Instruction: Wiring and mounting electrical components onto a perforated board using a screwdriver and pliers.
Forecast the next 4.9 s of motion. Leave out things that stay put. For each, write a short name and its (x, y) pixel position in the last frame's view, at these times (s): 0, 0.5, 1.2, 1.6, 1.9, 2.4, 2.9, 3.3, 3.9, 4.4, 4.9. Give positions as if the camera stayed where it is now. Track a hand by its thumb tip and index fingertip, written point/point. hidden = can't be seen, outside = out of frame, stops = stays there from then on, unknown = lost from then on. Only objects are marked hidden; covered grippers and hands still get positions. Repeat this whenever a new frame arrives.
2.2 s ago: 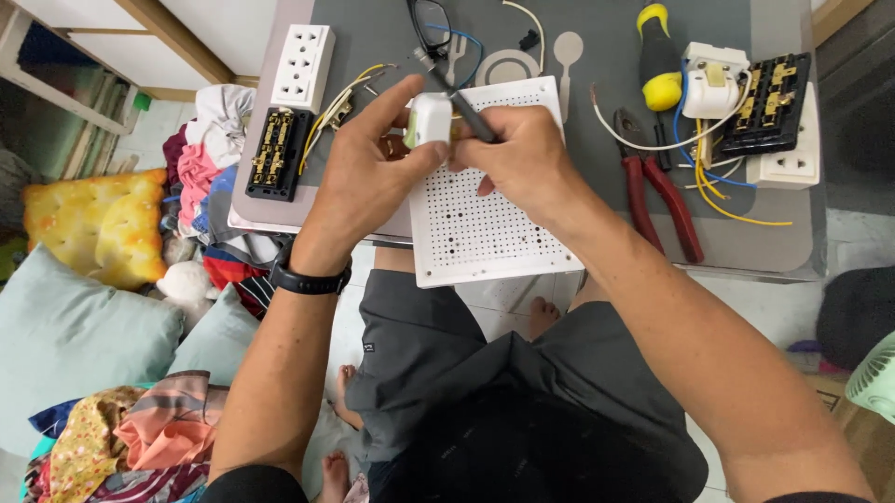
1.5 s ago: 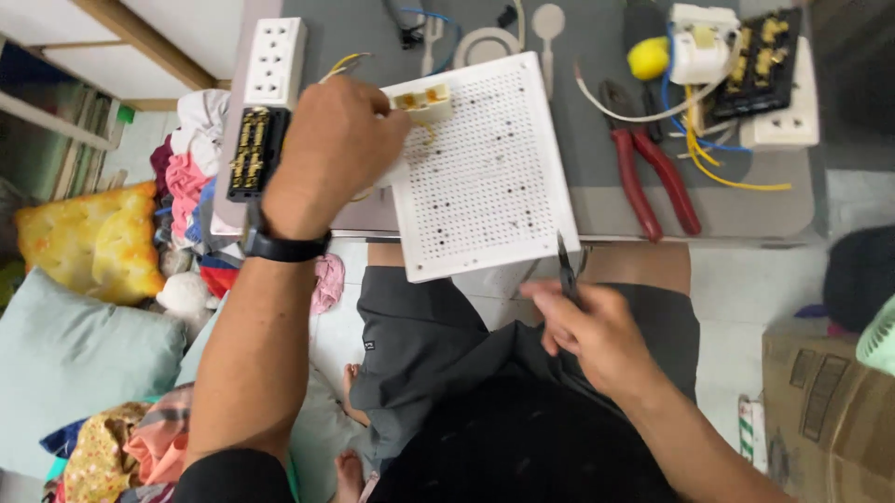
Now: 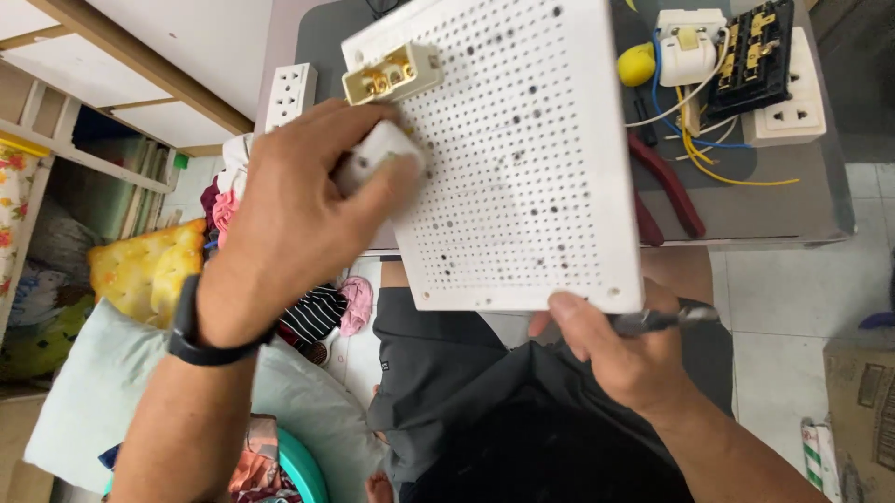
white perforated board: (503, 161) (511, 172) (494, 199) (491, 188) (500, 191) (502, 183) (509, 180) (504, 188) stops
white switch with green rocker: (378, 156) (410, 166) (418, 171) (417, 164) (408, 164) (414, 158) (461, 153) (459, 154) (452, 156) (450, 155) (443, 160)
slim dark gray screwdriver: (657, 320) (654, 293) (613, 264) (604, 257) (618, 247) (605, 257) (607, 259) (581, 298) (547, 211) (507, 135) (561, 91)
left hand: (407, 162)/(405, 138) (423, 195)/(404, 130) (423, 194)/(411, 150) (422, 189)/(406, 133) (402, 164)/(402, 138) (404, 173)/(409, 134) (457, 176)/(449, 141) (454, 177)/(447, 142) (451, 182)/(442, 150) (458, 181)/(434, 141) (311, 160)/(309, 143)
right hand: (561, 295)/(554, 333) (567, 288)/(565, 280) (549, 272)/(552, 305) (538, 260)/(536, 296) (548, 252)/(526, 243) (536, 259)/(566, 328) (551, 261)/(566, 317) (544, 302)/(559, 353) (570, 209)/(560, 198) (524, 148)/(524, 125) (576, 135)/(586, 96)

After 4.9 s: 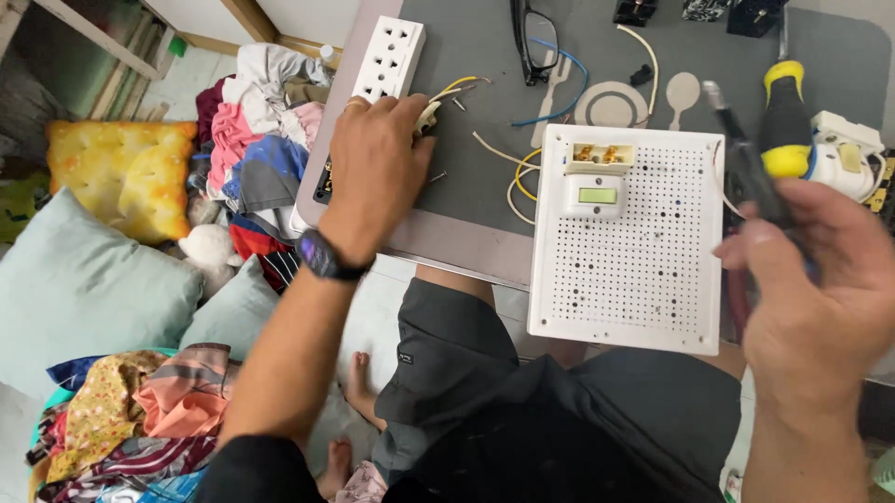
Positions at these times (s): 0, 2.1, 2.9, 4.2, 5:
white perforated board: (629, 238) (629, 238) (629, 238) (629, 238) (554, 251)
white switch with green rocker: (594, 196) (594, 196) (594, 196) (596, 202) (545, 188)
slim dark gray screwdriver: (755, 175) hidden (880, 435) (716, 382) (497, 383)
small metal screw: (438, 177) hidden hidden (573, 183) hidden
left hand: (416, 139)/(421, 120) (408, 143)/(415, 138) (529, 194)/(533, 202) (594, 218)/(591, 188) (557, 213)/(550, 166)

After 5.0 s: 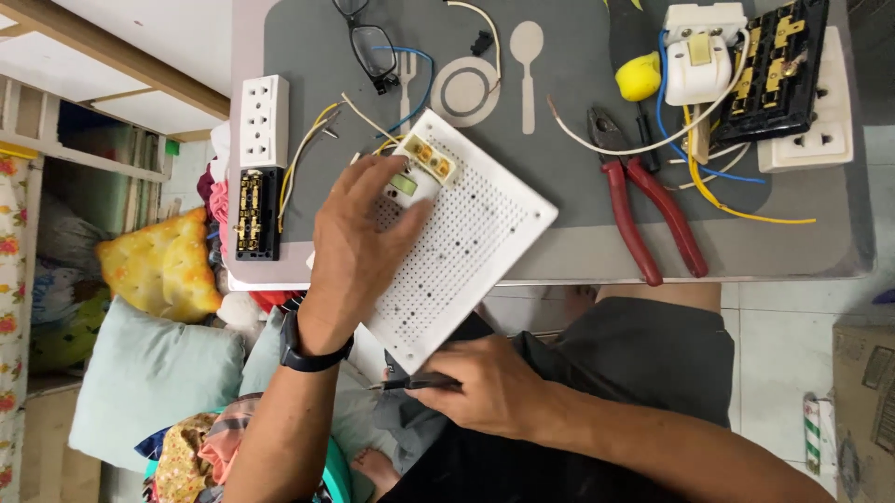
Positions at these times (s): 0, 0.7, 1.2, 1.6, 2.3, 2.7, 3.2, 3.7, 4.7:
white perforated board: (441, 240) (447, 226) (458, 217) (465, 208) (468, 206) (474, 208) (477, 211) (466, 213) (447, 220)
white switch with green rocker: (407, 186) (411, 182) (399, 166) (400, 165) (406, 152) (401, 149) (401, 154) (400, 151) (411, 154)
slim dark gray screwdriver: (420, 381) (554, 303) (486, 296) (489, 288) (488, 282) (496, 274) (502, 272) (507, 272) (527, 267)
left hand: (425, 206)/(405, 163) (427, 201)/(400, 157) (409, 187)/(391, 151) (412, 180)/(391, 144) (414, 168)/(399, 129) (412, 163)/(399, 130) (406, 176)/(393, 135) (405, 167)/(395, 129) (422, 178)/(408, 132)
right hand: (414, 387)/(416, 377) (528, 304)/(524, 294) (464, 302)/(487, 325) (465, 295)/(497, 331) (459, 289)/(491, 331) (470, 287)/(501, 330) (475, 285)/(505, 330) (476, 284)/(498, 328) (492, 281)/(511, 335)

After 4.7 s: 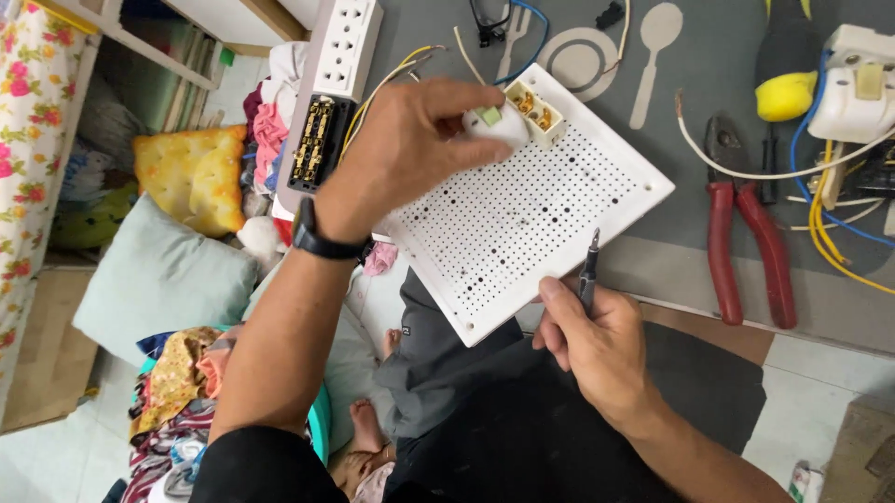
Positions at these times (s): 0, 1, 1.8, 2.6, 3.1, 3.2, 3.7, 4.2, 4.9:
white switch with green rocker: (496, 124) (513, 137) (511, 135) (510, 150) (523, 155) (525, 156) (510, 139) (516, 137) (504, 143)
slim dark gray screwdriver: (587, 277) (588, 278) (590, 276) (586, 280) (586, 281) (585, 280) (586, 275) (566, 298) (682, 163)
left hand: (506, 154)/(504, 100) (520, 169)/(515, 100) (506, 166)/(507, 101) (500, 174)/(518, 115) (507, 162)/(517, 126) (523, 177)/(521, 125) (519, 169)/(502, 114) (525, 157)/(515, 110) (515, 164)/(506, 118)
right hand: (545, 282)/(550, 341) (547, 282)/(539, 318) (549, 281)/(548, 323) (548, 286)/(557, 337) (550, 286)/(556, 336) (549, 285)/(553, 333) (545, 277)/(558, 338) (536, 298)/(548, 334) (681, 159)/(670, 127)

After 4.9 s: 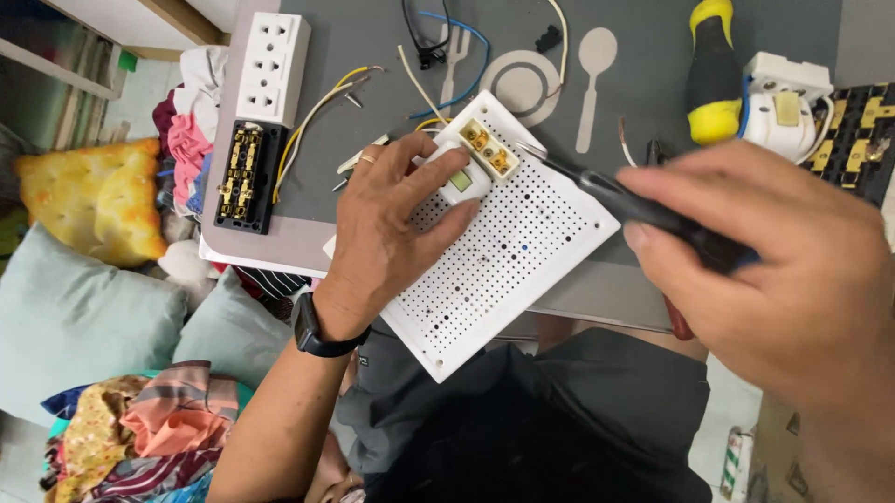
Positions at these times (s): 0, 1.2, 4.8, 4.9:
white switch with green rocker: (463, 180) (454, 179) (450, 213) (482, 180)
slim dark gray screwdriver: (650, 212) (535, 152) (800, 224) (716, 282)
left hand: (475, 200)/(464, 155) (471, 199)/(452, 150) (475, 199)/(479, 176) (486, 200)/(470, 154)
right hand: (648, 207)/(636, 176) (520, 144)/(532, 160) outside/(797, 488) unknown

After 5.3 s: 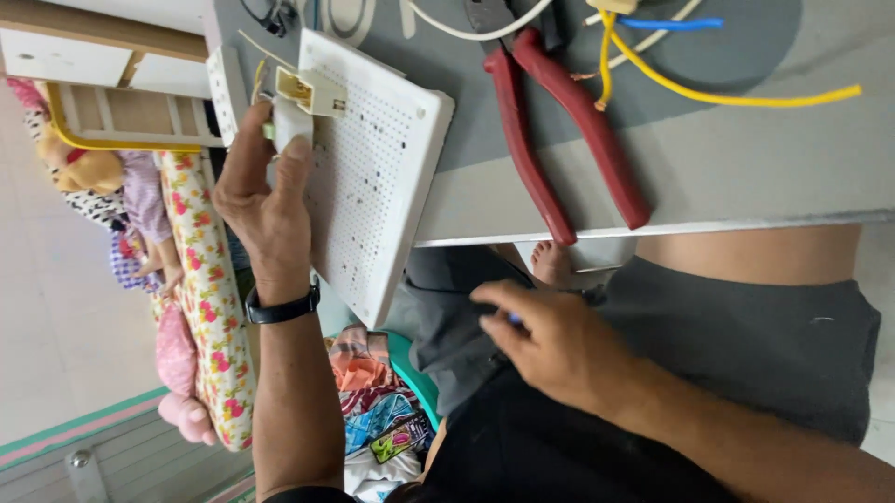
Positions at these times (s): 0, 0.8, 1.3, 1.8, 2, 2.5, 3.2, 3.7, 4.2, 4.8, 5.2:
white perforated board: (366, 175) (366, 175) (329, 197) (319, 228) (306, 236) (276, 239) (279, 237) (292, 239) (293, 237) (292, 242) (328, 226)
white switch with green rocker: (288, 126) (290, 128) (268, 143) (242, 178) (237, 176) (228, 170) (244, 174) (235, 186) (232, 177) (198, 195) (165, 258)
slim dark gray screwdriver: (515, 320) (528, 322) (385, 380) (337, 391) (317, 397) (275, 394) (277, 391) (297, 350) (276, 351) (279, 374) (334, 379)
left hand: (300, 145)/(265, 110) (299, 151)/(269, 108) (281, 152)/(254, 114) (237, 193)/(244, 152) (228, 191)/(239, 145) (218, 186)/(234, 138) (251, 201)/(234, 147) (243, 216)/(223, 162) (234, 209)/(225, 151) (203, 227)/(188, 173) (198, 287)/(150, 254)
right hand: (483, 327)/(474, 302) (485, 322)/(477, 296) (299, 319)/(351, 348) (289, 345)/(342, 372) (271, 351)/(331, 377) (229, 349)/(293, 382) (230, 347)/(290, 375) (254, 359)/(299, 382) (234, 359)/(267, 291) (254, 377)/(272, 323) (327, 389)/(314, 328)

